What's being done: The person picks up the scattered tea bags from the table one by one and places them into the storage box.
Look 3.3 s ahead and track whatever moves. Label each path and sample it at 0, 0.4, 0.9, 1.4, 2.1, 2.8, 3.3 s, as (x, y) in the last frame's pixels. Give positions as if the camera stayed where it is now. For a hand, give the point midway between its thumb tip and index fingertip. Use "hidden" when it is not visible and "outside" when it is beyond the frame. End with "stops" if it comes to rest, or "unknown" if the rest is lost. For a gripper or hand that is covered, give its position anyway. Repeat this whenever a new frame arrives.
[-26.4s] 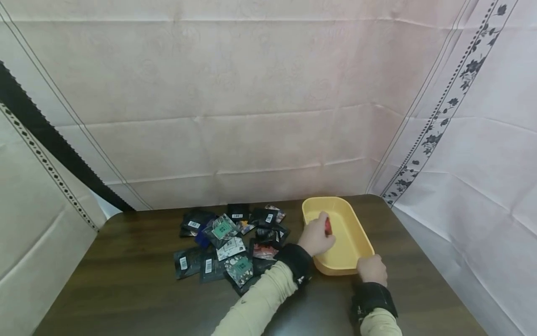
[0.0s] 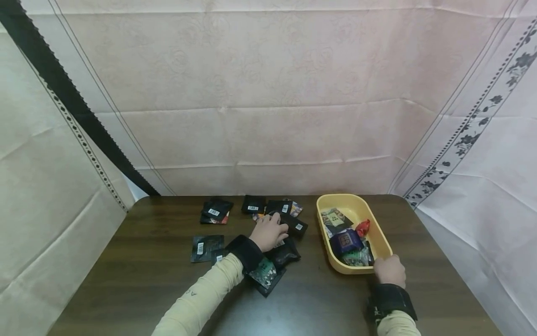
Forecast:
pink and black tea packet: (281, 240) (291, 240) (307, 234) (327, 233) (381, 236) stops
left hand: (284, 236) (297, 236) (315, 232) (334, 232) (360, 227) (345, 224) (296, 229)

